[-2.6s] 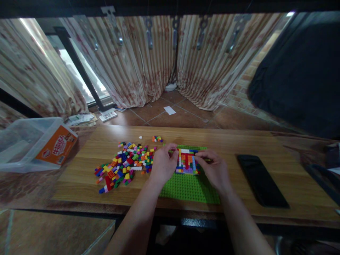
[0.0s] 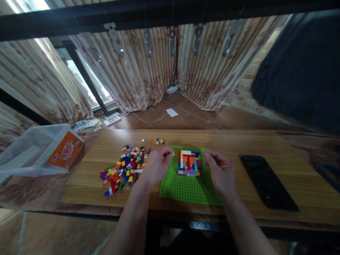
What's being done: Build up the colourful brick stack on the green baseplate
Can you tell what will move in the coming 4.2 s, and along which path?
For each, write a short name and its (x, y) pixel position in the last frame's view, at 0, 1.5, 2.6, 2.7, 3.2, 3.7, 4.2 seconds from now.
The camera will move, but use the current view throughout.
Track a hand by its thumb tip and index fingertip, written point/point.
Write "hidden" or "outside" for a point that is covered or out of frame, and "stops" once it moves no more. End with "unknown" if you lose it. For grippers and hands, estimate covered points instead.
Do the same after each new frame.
small yellow brick: (173, 154) (201, 160) (197, 159) (197, 159) hidden hidden hidden
left hand: (171, 155)/(175, 157) (175, 154)/(180, 155) (175, 157)/(180, 158) (176, 157)/(181, 158) (174, 157)/(178, 156) (151, 155)/(155, 153) (169, 153)/(172, 152)
right hand: (205, 153)/(203, 155) (203, 161)/(199, 160) (197, 157)/(199, 157) (197, 157)/(199, 157) (196, 158)/(199, 157) (204, 153)/(202, 156) (205, 153)/(202, 156)

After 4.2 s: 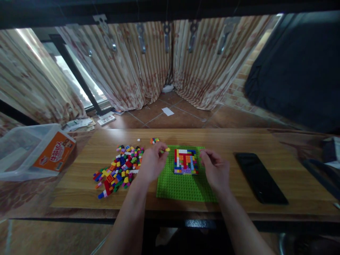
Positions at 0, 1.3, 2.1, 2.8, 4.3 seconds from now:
small yellow brick: (168, 149) (198, 158) (196, 161) (196, 161) hidden
left hand: (166, 152)/(169, 151) (175, 157)/(178, 153) (175, 158)/(178, 154) (176, 158)/(179, 155) (149, 167)/(153, 168)
right hand: (201, 151)/(199, 154) (199, 159)/(200, 159) (197, 161)/(197, 160) (195, 162)/(196, 161) (200, 158)/(200, 158)

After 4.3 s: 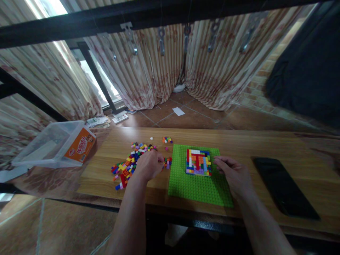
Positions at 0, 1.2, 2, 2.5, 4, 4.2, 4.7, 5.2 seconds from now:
small yellow brick: hidden (203, 162) (211, 161) (209, 158) (207, 157) (208, 158) hidden hidden
left hand: (160, 164)/(164, 166) (207, 163)/(203, 164) (185, 152)/(187, 153) (185, 153)/(187, 154) (186, 157)/(189, 157) (187, 158)/(189, 158) (179, 154)/(183, 153) (131, 159)/(136, 153)
right hand: (214, 159)/(213, 159) (204, 164)/(203, 162) (212, 160)/(211, 161) (211, 159)/(209, 160) (208, 157)/(207, 158) (208, 156)/(207, 159) (217, 155)/(216, 156) (216, 156)/(214, 156)

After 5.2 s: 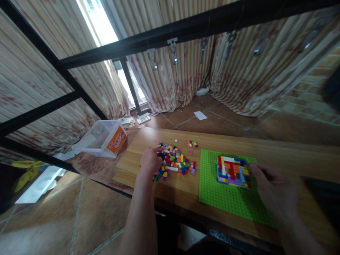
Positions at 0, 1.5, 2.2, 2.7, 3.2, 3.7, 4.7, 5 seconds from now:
blue rectangular brick: hidden (249, 175) (228, 173) (230, 172) (230, 171) (232, 172) (234, 174) (231, 171)
left hand: (158, 157)/(162, 152) (241, 168)/(237, 183) (225, 170)/(223, 165) (222, 170)/(222, 164) (224, 171)/(223, 164) (227, 171)/(225, 166) (229, 168)/(220, 160) (229, 169)/(219, 161)
right hand: (252, 167)/(248, 167) (244, 181)/(245, 169) (226, 176)/(220, 168) (228, 176)/(224, 162) (229, 175)/(226, 162) (231, 175)/(232, 155) (256, 169)/(251, 162) (257, 166)/(253, 162)

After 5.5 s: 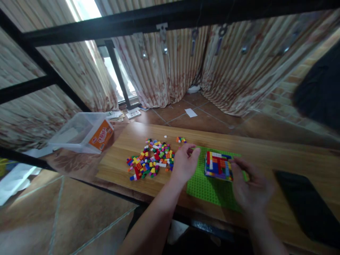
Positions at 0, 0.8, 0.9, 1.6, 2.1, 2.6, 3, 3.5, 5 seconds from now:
red rectangular brick: hidden hidden hidden (200, 170) (226, 169) (223, 168) (228, 168) (231, 170) (230, 172)
left hand: (197, 148)/(197, 148) (155, 160)/(156, 158) (155, 157)/(156, 157) (204, 177)/(204, 171) (208, 167)/(208, 166) (207, 168)/(208, 168) (205, 166)/(205, 166) stops
right hand: (232, 164)/(230, 159) (193, 176)/(187, 174) (194, 175)/(188, 173) (202, 178)/(199, 169) (227, 172)/(226, 165) (223, 171)/(221, 167) (229, 172)/(229, 164) (232, 174)/(231, 168) (238, 164)/(235, 162)

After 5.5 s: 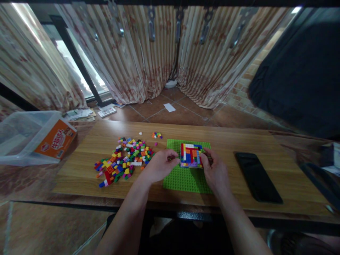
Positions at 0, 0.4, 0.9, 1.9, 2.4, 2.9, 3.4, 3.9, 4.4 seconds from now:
lime green brick: hidden hidden hidden hidden hidden hidden hidden (187, 154) (197, 157)
left hand: (179, 161)/(180, 162) (176, 159)/(177, 158) (130, 144)/(134, 141) (143, 152)/(144, 152) (141, 153)/(144, 154) (126, 151)/(129, 148) (132, 153)/(133, 155) (190, 156)/(187, 158) (183, 151)/(182, 156)
right hand: (201, 153)/(201, 149) (201, 155)/(201, 149) (207, 152)/(204, 151) (208, 151)/(204, 151) (208, 152)/(204, 152) (205, 154)/(203, 152) (205, 152)/(203, 152) (191, 167)/(193, 154) (196, 162)/(195, 153)

